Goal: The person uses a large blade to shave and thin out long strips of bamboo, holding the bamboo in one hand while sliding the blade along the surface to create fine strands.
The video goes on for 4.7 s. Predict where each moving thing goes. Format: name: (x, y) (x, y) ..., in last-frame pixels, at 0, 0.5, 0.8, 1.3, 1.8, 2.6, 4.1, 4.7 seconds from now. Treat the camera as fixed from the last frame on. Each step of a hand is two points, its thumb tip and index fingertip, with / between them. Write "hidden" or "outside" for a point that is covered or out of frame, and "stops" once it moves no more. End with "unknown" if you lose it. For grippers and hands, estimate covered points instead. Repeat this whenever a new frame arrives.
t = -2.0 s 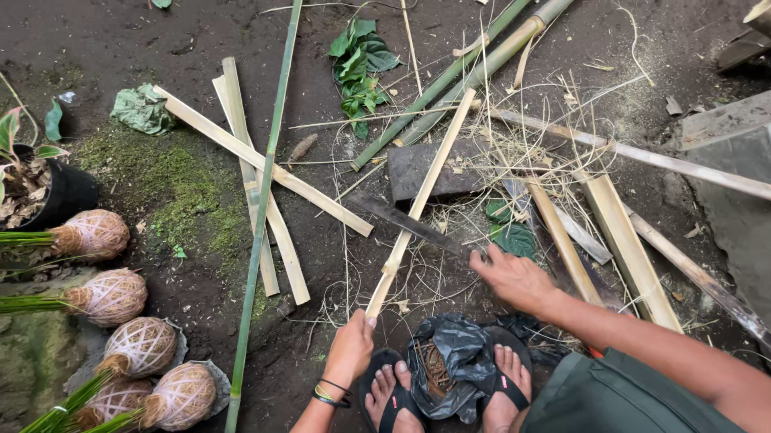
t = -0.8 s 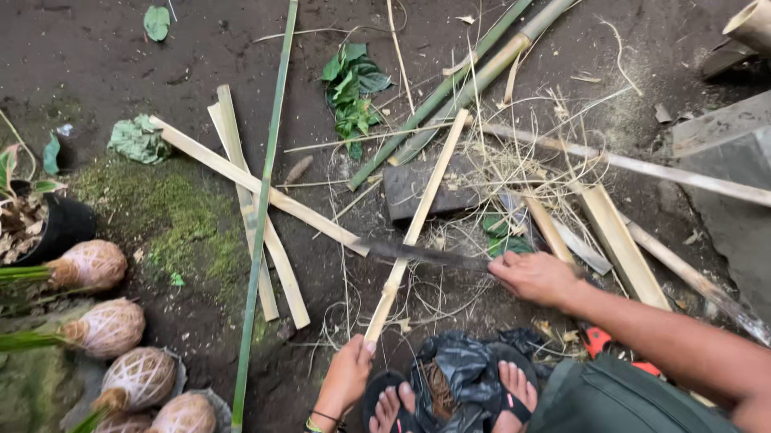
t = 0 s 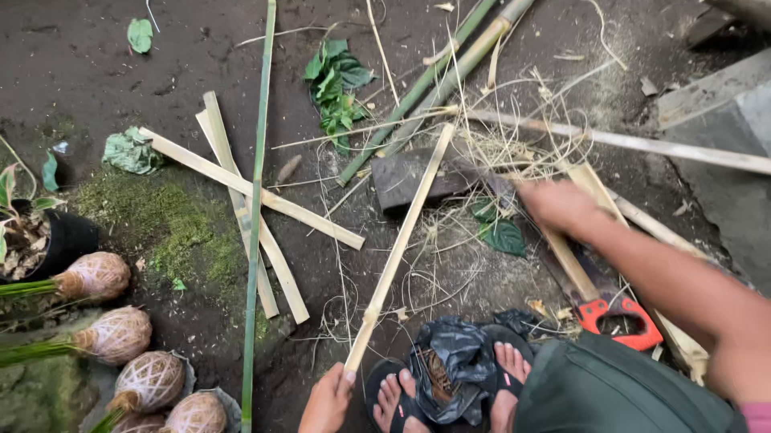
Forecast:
large machete with wooden handle: (496, 183) (453, 257) (456, 276) (464, 266) (516, 195) (439, 294) (439, 279) (476, 377)
long bamboo strip, green outside and pale inside: (399, 247) (399, 256) (404, 255) (407, 251) (387, 260) (381, 294) (383, 266) (390, 212)
left hand: (348, 376)/(346, 386) (356, 383)/(354, 398) (362, 382)/(360, 395) (361, 382)/(361, 396) (347, 394)/(347, 409) (357, 362)/(367, 393) (364, 320)/(376, 341) (369, 248)/(373, 244)
right hand: (531, 205)/(532, 196) (500, 273)/(501, 261) (510, 285)/(511, 273) (517, 273)/(515, 262) (538, 225)/(550, 217) (485, 308)/(488, 293) (479, 286)/(482, 264) (388, 240)/(388, 241)

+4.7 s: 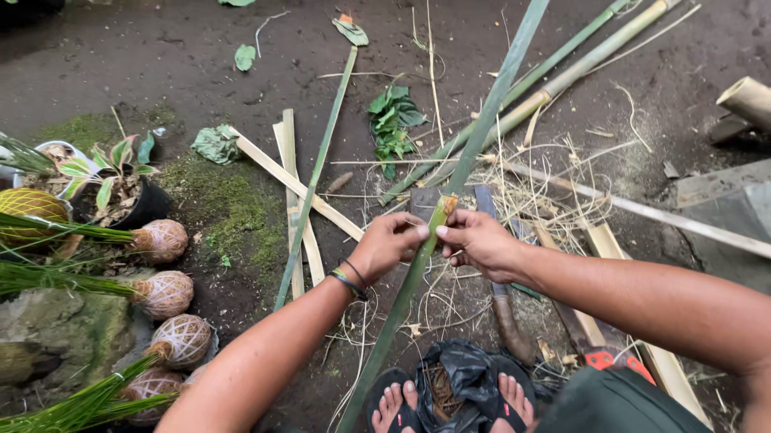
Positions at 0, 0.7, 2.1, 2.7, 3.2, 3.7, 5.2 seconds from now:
long bamboo strip, green outside and pale inside: (447, 207) (439, 199) (468, 195) (468, 200) (514, 133) (505, 163) (516, 150)
left hand: (424, 231)/(426, 232) (365, 118)/(375, 132) (471, 110)/(464, 116) (471, 102)/(467, 114) (411, 238)/(414, 255) (440, 257)/(447, 259) (419, 259)/(405, 266)
right hand: (440, 230)/(439, 231) (417, 225)/(423, 216) (434, 229)/(440, 223) (434, 233)/(440, 227) (496, 153)/(495, 161) (516, 165)/(505, 171) (512, 198)/(527, 182)

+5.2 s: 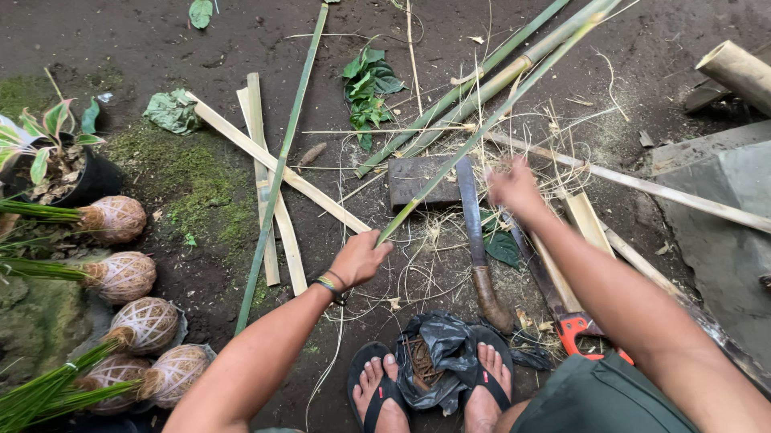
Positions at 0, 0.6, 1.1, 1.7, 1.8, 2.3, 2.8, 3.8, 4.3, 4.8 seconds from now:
large machete with wooden handle: (476, 243) (482, 223) (469, 161) (439, 194) (445, 185) (434, 191) (579, 133) (489, 185) stops
long bamboo strip, green outside and pale inside: (488, 126) (448, 129) (459, 124) (452, 129) (452, 131) (449, 132) (429, 125) (286, 126) (282, 145) (268, 164)
left hand: (392, 245)/(377, 253) (392, 227)/(381, 237) (389, 237)/(380, 248) (389, 237)/(382, 246) (388, 238)/(381, 246) (396, 229)/(386, 239) (372, 246)/(363, 255) (290, 214)/(280, 219) (292, 241)/(281, 244) (269, 279)/(260, 272)
right hand: (485, 177)/(499, 160) (474, 242)/(486, 234) (475, 180)/(482, 189) (460, 212)/(470, 216) (470, 200)/(474, 204) (466, 205)/(473, 204) (573, 148)/(581, 154) (498, 224)/(510, 205) (487, 227)/(496, 205) (484, 229)/(494, 212)

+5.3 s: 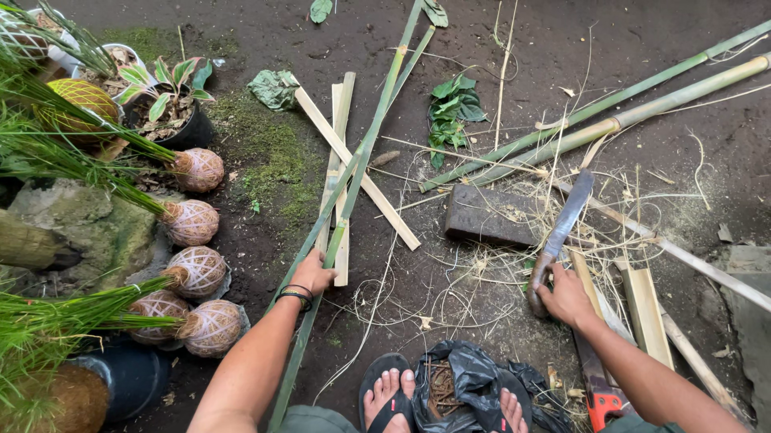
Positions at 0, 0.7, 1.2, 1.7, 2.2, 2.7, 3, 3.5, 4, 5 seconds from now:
long bamboo strip, green outside and pale inside: (355, 180) (364, 195) (355, 187) (338, 199) (321, 203) (335, 210) (360, 186) (407, 154) (416, 107) (323, 190)
left hand: (331, 277)/(321, 261) (355, 266)/(343, 269) (336, 267)/(324, 259) (319, 276)/(310, 264) (337, 315)/(322, 289) (295, 314)/(289, 302) (327, 291)/(331, 285) (405, 187)/(409, 179) (413, 109)/(424, 103) (270, 384)/(256, 372)
right hand: (538, 287)/(550, 267) (536, 286)/(551, 270) (536, 286)/(550, 271) (536, 284)/(552, 271) (525, 275)/(541, 257) (537, 286)/(551, 266) stops

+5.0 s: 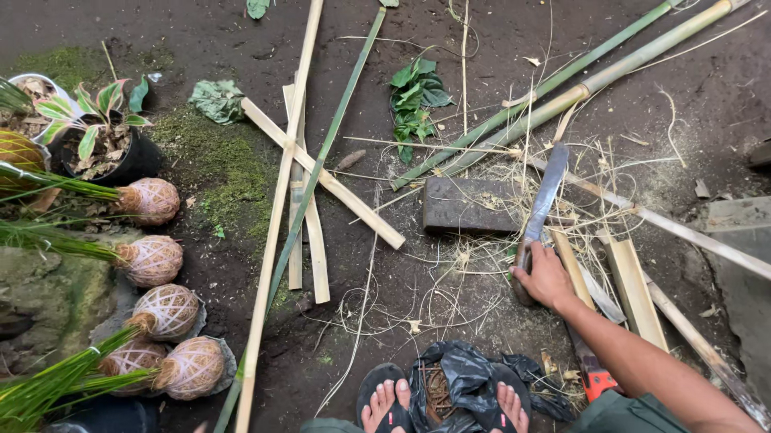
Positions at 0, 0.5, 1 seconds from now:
large machete with wooden handle: (535, 224) (542, 217) (549, 214)
long bamboo strip, green outside and pale inside: (281, 192) (297, 148) (297, 148)
long green split bamboo piece: (530, 99) (530, 99) (539, 81)
left hand: (252, 412)/(235, 403) (396, 193)/(391, 177) (411, 183)/(403, 171)
right hand: (512, 268)/(531, 250) (514, 266)/(536, 236) (543, 249)/(556, 233)

